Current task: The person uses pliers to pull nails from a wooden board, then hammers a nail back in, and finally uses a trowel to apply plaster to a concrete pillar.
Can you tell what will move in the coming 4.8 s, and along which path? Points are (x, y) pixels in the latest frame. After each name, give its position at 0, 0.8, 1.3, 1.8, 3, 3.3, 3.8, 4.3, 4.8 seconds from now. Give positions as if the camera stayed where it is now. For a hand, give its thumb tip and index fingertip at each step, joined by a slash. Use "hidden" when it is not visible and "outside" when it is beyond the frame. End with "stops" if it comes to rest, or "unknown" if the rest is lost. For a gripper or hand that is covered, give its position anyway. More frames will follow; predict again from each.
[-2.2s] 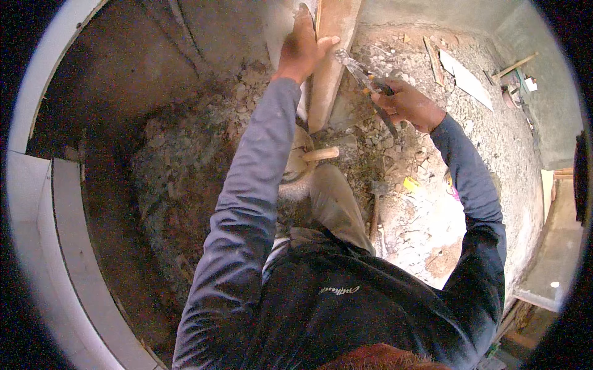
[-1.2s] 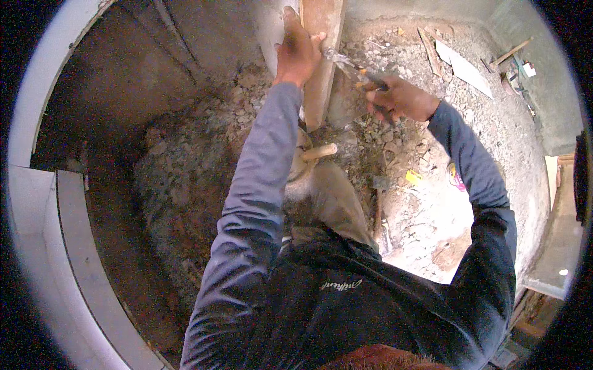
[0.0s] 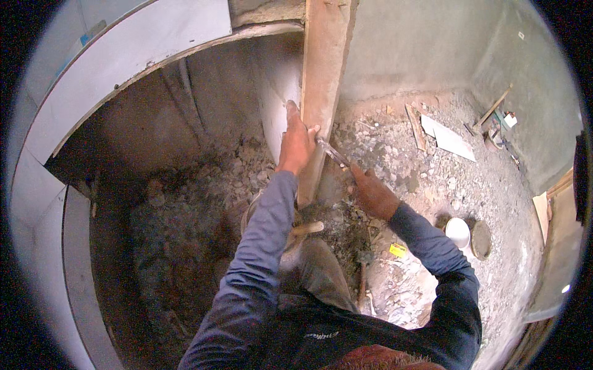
wooden board: (322, 83) (321, 87) (324, 87) (324, 80) (329, 76) (326, 84) (324, 103) (315, 127) (316, 127)
long-handled pliers: (340, 160) (341, 166) (375, 100) (392, 26) (401, 10) (405, 27) (406, 72) (371, 154) (340, 169)
left hand: (313, 128)/(290, 106) (310, 97)/(297, 92) (314, 98)/(303, 89) (315, 96)/(303, 90) (319, 97)/(310, 86) (316, 101)/(307, 91) (322, 97)/(312, 90) (315, 96)/(310, 88) (314, 97)/(310, 86)
right hand: (353, 188)/(353, 158) (349, 184)/(345, 171) (412, 140)/(399, 117) (431, 55)/(428, 45) (455, 27)/(436, 13) (458, 53)/(447, 39) (412, 108)/(404, 88) (379, 178)/(369, 168) (348, 179)/(341, 177)

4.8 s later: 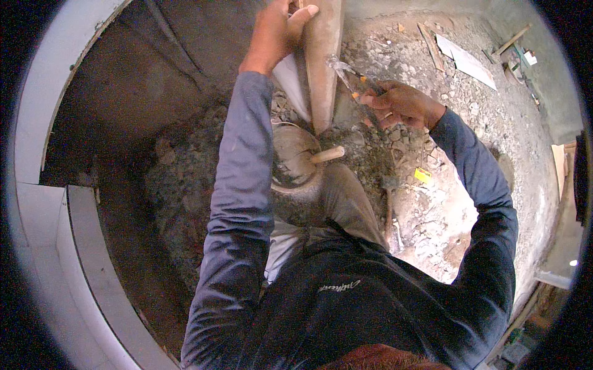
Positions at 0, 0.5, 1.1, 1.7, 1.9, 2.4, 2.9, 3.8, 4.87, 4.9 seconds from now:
wooden board: (323, 39) (323, 40) (326, 40) (333, 44) (402, 43) (454, 129) (456, 162) (429, 60) (334, 146) (334, 145)
long-handled pliers: (359, 86) (358, 86) (353, 89) (357, 96) (394, 127) (422, 186) (433, 211) (436, 203) (424, 207) (424, 209)
left hand: (315, 5)/outside (316, 4)/outside (313, 5)/outside (323, 16)/(315, 11) (390, 63)/(368, 55) (428, 137)/(429, 117) (443, 165)/(445, 156) (426, 49)/(418, 54) (316, 96)/(336, 127) (315, 95)/(336, 126)
right hand: (369, 98)/(361, 96) (370, 100)/(363, 101) (362, 115)/(359, 112) (375, 132)/(368, 120) (408, 158)/(398, 144) (408, 198)/(406, 183) (416, 219)/(412, 206) (390, 214)/(393, 212) (406, 215)/(415, 210) (407, 216)/(416, 211)

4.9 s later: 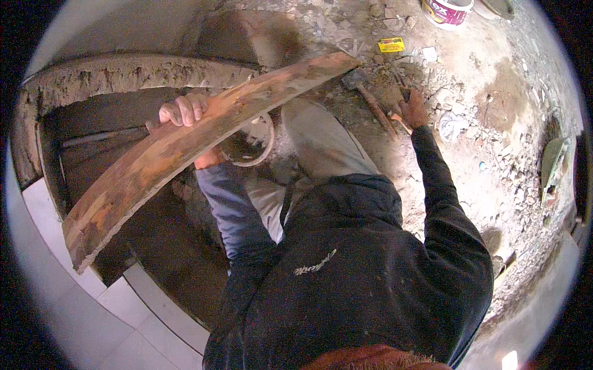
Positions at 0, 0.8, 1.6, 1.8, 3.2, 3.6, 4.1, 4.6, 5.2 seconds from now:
wooden board: (199, 132) (201, 129) (220, 135) (218, 137) (214, 131) (208, 130) (203, 130) (182, 127) (186, 136)
long-handled pliers: (402, 87) hidden (435, 95) stops
claw hammer: (400, 121) (400, 121) (397, 110) (428, 104) (389, 58) (380, 61) (382, 52) (361, 54) (346, 52)
left hand: (148, 125)/(178, 126) (156, 120)/(177, 128) (162, 132)/(188, 142) (163, 134)/(187, 144) (164, 128)/(186, 133) (159, 124)/(182, 130) (163, 114)/(189, 119) (156, 101)/(182, 106) (163, 108)/(184, 114)
right hand: (401, 102)/(409, 90) (394, 83)/(402, 76) (394, 113)/(399, 102) (418, 93)/(422, 97) (373, 53)/(374, 43) (370, 56)/(373, 48) (375, 44)/(378, 41) (363, 53)/(362, 50) (348, 47)/(341, 50)

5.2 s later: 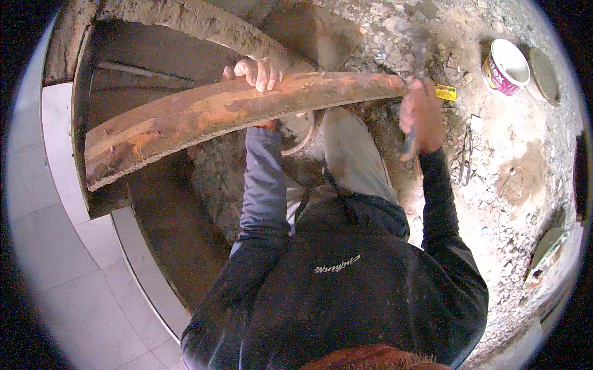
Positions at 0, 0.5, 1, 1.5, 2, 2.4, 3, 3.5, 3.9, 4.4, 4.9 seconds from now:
wooden board: (241, 104) (238, 99) (233, 111) (241, 91) (177, 155) (148, 147) (158, 125) (155, 112) (157, 119) (156, 131) (159, 127)
claw hammer: (416, 88) (362, 99) (360, 107) (378, 93) (392, 93) (316, 79) (250, 78) (265, 60) (251, 63) (317, 92) (351, 89)
left hand: (227, 67)/(248, 81) (229, 64)/(252, 78) (231, 70)/(251, 89) (243, 62)/(255, 63) (130, 208)/(114, 144) (115, 195)/(101, 117) (126, 175)/(125, 99) (117, 162)/(119, 92) (116, 168)/(114, 99) (74, 144)/(78, 103) (81, 144)/(85, 102)
right hand: (416, 83)/(408, 83) (381, 104)/(374, 99) (370, 121)/(362, 123) (373, 113)/(369, 116) (384, 111)/(378, 100) (263, 138)/(256, 132) (218, 131)/(219, 132) (197, 141)/(214, 135) (192, 130)/(200, 132) (238, 167)/(234, 160) (231, 162)/(228, 166)

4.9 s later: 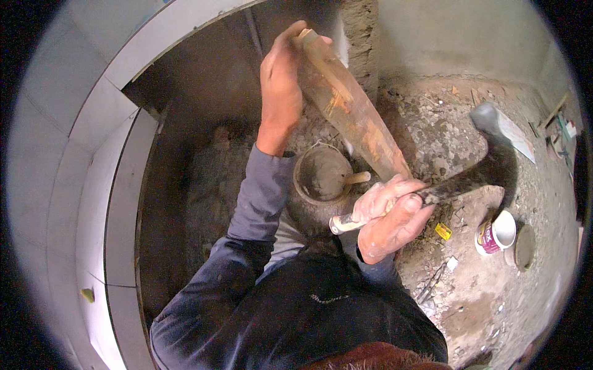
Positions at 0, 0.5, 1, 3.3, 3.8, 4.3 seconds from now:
wooden board: (357, 118) (370, 120) (356, 124) (413, 97) (408, 90) (411, 76)
claw hammer: (435, 192) (409, 165) (365, 124) (413, 282) hidden hidden
left hand: (293, 43)/(313, 28) (302, 48)/(322, 30) (297, 55)/(311, 40) (232, 283)/(232, 282) (244, 288)/(242, 288) (246, 266)/(244, 267)
right hand: (417, 185)/(395, 185) (389, 156)/(378, 163) (365, 138)/(359, 145) (428, 51)/(434, 48) (407, 59)/(411, 59) (411, 72)/(414, 74)

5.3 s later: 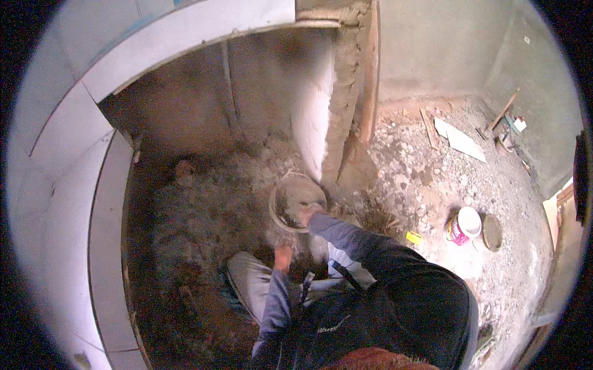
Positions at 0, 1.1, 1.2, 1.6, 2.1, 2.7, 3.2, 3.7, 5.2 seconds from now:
wooden-handled trowel: (298, 212) (301, 215) (299, 217) (313, 204) (314, 219) (342, 211) hidden hidden hidden
plaster bucket with wire handle: (297, 202) (299, 204) (298, 204) (298, 204) (288, 229) (295, 221) (283, 251) stops
mortar-crusted bucket: hidden hidden hidden hidden hidden hidden outside outside (269, 363)
left hand: (289, 236)/(289, 235) (289, 230)/(289, 231) (286, 232)/(286, 232) (280, 230)/(280, 229) (275, 258)/(273, 262) (276, 246)/(276, 249) (255, 261)/(252, 266) outside outside
right hand: (299, 218)/(303, 214) (303, 222)/(306, 219) (305, 228)/(305, 226) (328, 204)/(322, 198) (332, 214)/(325, 212) (361, 204)/(355, 201) (372, 181)/(366, 177) (317, 188)/(310, 184) (412, 246)/(414, 235)

